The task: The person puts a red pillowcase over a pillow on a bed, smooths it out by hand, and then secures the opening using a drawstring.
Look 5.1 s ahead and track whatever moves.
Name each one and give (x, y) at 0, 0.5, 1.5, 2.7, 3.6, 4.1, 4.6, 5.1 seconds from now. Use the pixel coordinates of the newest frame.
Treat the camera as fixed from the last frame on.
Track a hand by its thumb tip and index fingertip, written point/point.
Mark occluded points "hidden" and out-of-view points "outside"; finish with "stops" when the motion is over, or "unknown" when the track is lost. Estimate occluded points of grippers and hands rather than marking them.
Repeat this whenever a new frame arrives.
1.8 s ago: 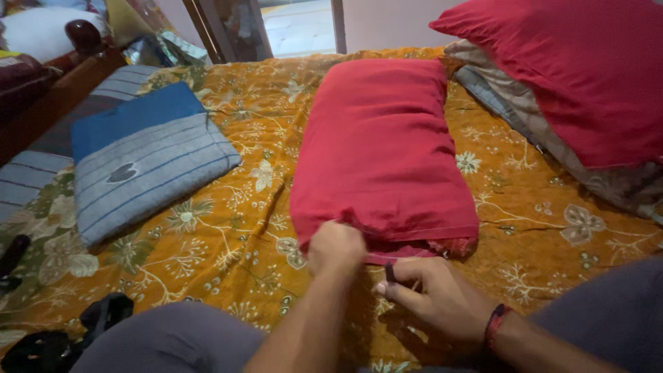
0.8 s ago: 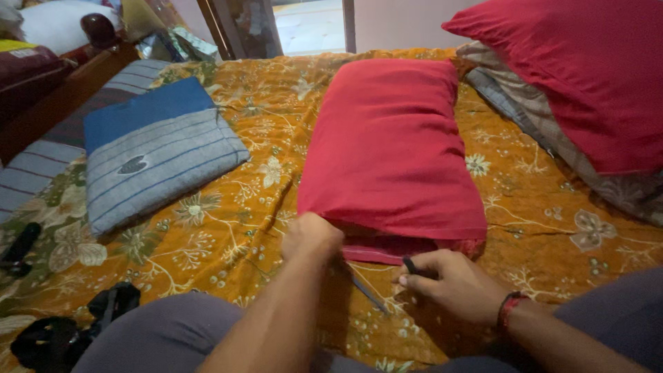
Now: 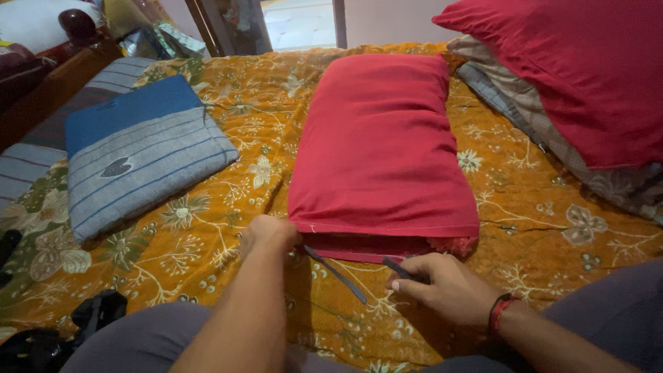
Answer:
pillow in red pillowcase: (383, 151) (384, 152) (382, 152) (382, 160) (379, 156) (427, 158) (404, 157) (402, 178)
grey-blue drawstring: (399, 269) (406, 268) (400, 277) (403, 306) (449, 329) (465, 258) (403, 247) (422, 287)
left hand: (297, 238)/(278, 237) (319, 231)/(310, 228) (393, 222)/(375, 243) (372, 233)/(362, 237) (389, 247)/(384, 250) (448, 244)/(443, 237) (389, 242)/(384, 240) (418, 259)/(416, 272)
right hand: (394, 284)/(409, 292) (390, 292)/(390, 288) (394, 304)/(393, 305) (407, 284)/(419, 294) (444, 245)/(447, 249) (467, 267)/(469, 264) (409, 254)/(403, 254) (420, 331)/(421, 328)

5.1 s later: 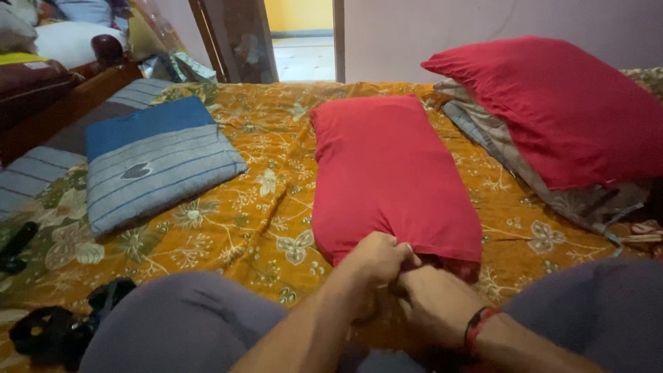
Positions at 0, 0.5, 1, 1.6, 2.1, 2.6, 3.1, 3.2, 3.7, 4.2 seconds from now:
grey-blue drawstring: (406, 267) (399, 239) (394, 236) (382, 238) (392, 231) (391, 232) (393, 232) (388, 230) (377, 239) (384, 235)
left hand: (403, 246)/(402, 260) (406, 245)/(414, 263) (405, 238)/(417, 248) (398, 242)/(410, 251) (407, 239)/(420, 246) (410, 242)/(419, 251) (412, 246)/(420, 258) (415, 247)/(420, 256) (422, 271)/(406, 264) (398, 257)/(394, 255)
right hand: (402, 298)/(404, 299) (402, 236)/(408, 229) (386, 223)/(372, 214) (427, 259)/(416, 258) (417, 245)/(411, 245) (416, 239)/(421, 251) (410, 235)/(411, 226) (401, 237)/(402, 231) (394, 242)/(386, 240) (393, 242)/(393, 243)

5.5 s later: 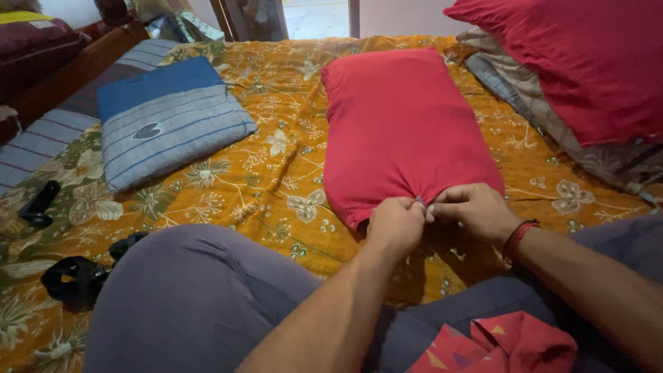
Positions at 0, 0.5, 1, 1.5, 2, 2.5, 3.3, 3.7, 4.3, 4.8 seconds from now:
grey-blue drawstring: (421, 203) (423, 206) (417, 208) (418, 209) (422, 216) (420, 208) (387, 195) (404, 205) hidden hidden
left hand: (421, 205)/(424, 217) (421, 207)/(414, 207) (401, 205)/(398, 205) (403, 207)/(397, 208) (413, 203)/(412, 216) (422, 207)/(422, 220) (419, 208)/(417, 213) (409, 209)/(412, 215) (409, 195)/(402, 193) (413, 188)/(405, 188)
right hand: (437, 211)/(435, 216) (436, 208)/(440, 220) (453, 214)/(461, 215) (451, 220)/(450, 218) (425, 246)/(422, 241) (430, 215)/(430, 221) (393, 200)/(401, 198) (414, 202)/(396, 197) (410, 198)/(404, 193) (419, 201)/(416, 191)

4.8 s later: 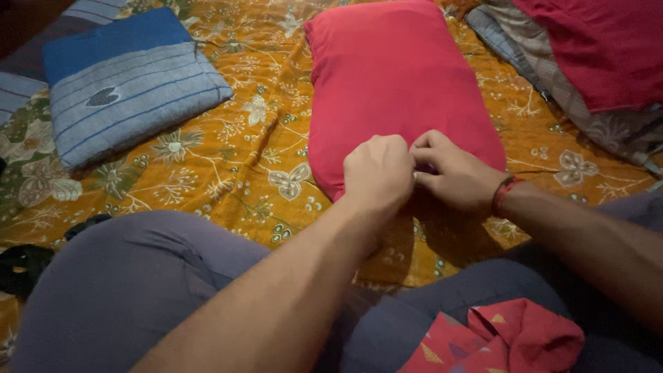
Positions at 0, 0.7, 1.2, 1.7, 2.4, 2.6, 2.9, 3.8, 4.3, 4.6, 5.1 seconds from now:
pillow in red pillowcase: (396, 87) (393, 92) (395, 95) (391, 94) (389, 94) (391, 96) (394, 93) (392, 102) (395, 101) (394, 103) (392, 105)
grey-blue drawstring: hidden (416, 172) (416, 175) (414, 186) (405, 192) (408, 192) (406, 190) (421, 185) stops
left hand: (406, 164)/(397, 163) (411, 166)/(412, 181) (410, 176)/(411, 177) (408, 188)/(406, 179) (392, 187)/(384, 185) (403, 192)/(393, 188) (398, 187)/(393, 186) (328, 150)/(312, 147) (319, 159)/(302, 164) (316, 165)/(307, 166) (335, 148)/(328, 133)
right hand: (412, 178)/(408, 167) (417, 182)/(420, 175) (417, 182)/(423, 178) (423, 191)/(431, 182) (424, 195)/(422, 190) (418, 199)/(421, 187) (423, 191)/(420, 186) (471, 145)/(488, 140) (475, 150)/(489, 151) (479, 166)/(488, 167) (466, 140)/(475, 129)

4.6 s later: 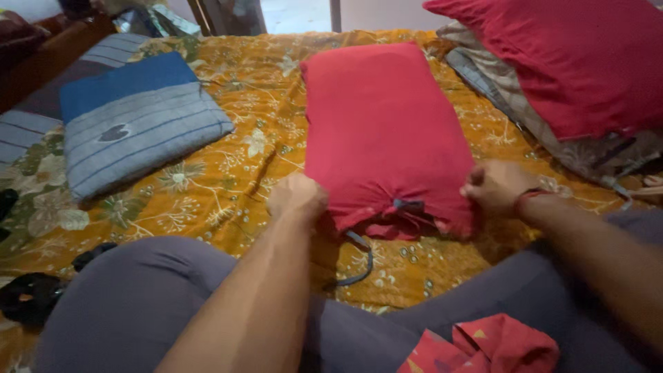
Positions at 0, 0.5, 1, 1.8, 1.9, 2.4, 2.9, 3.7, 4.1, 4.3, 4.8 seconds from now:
pillow in red pillowcase: (385, 137) (383, 139) (387, 138) (384, 142) (390, 144) (385, 138) (388, 142) (397, 145) (388, 146) stops
left hand: (315, 193)/(308, 193) (333, 178)/(327, 163) (332, 165)/(335, 167) (319, 197)/(300, 196) (318, 198)/(300, 197) (306, 202)/(293, 205) (312, 190)/(308, 195) (305, 202)/(297, 197) (321, 179)/(310, 184) (331, 187)/(318, 186) (290, 163)/(279, 156)
right hand: (464, 192)/(473, 193) (450, 169)/(459, 159) (439, 164)/(441, 159) (458, 190)/(456, 188) (464, 195)/(462, 194) (469, 171)/(473, 173) (474, 159)/(481, 157) (489, 183)/(495, 183) (465, 154)/(471, 172) (444, 139)/(449, 155) (429, 136)/(438, 131)

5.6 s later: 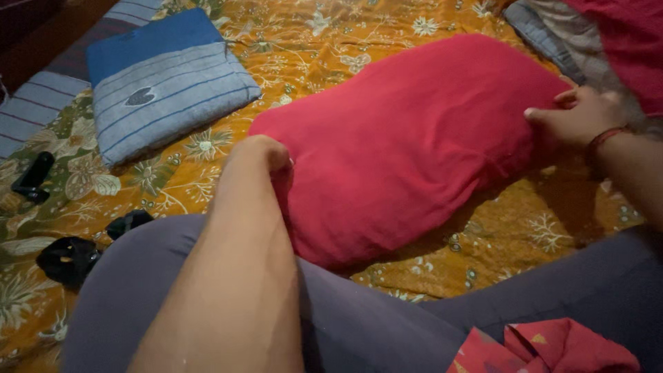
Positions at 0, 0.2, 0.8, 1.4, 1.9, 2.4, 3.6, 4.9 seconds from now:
pillow in red pillowcase: (402, 143) (394, 120) (406, 121) (414, 119) (396, 118) (400, 122) (400, 118) (395, 110)
left hand: (266, 141)/(252, 141) (240, 101)/(232, 95) (264, 154)/(247, 131) (250, 229)/(238, 207) (250, 216)/(241, 199) (277, 230)/(271, 216) (293, 150)/(287, 149) (264, 79)/(244, 85)
right hand: (530, 116)/(566, 101) (525, 124)/(559, 99) (568, 127)/(577, 136) (577, 119)/(591, 128) (567, 123)/(579, 136) (568, 129)/(575, 145) (484, 162)/(490, 153) (513, 76)/(527, 72)

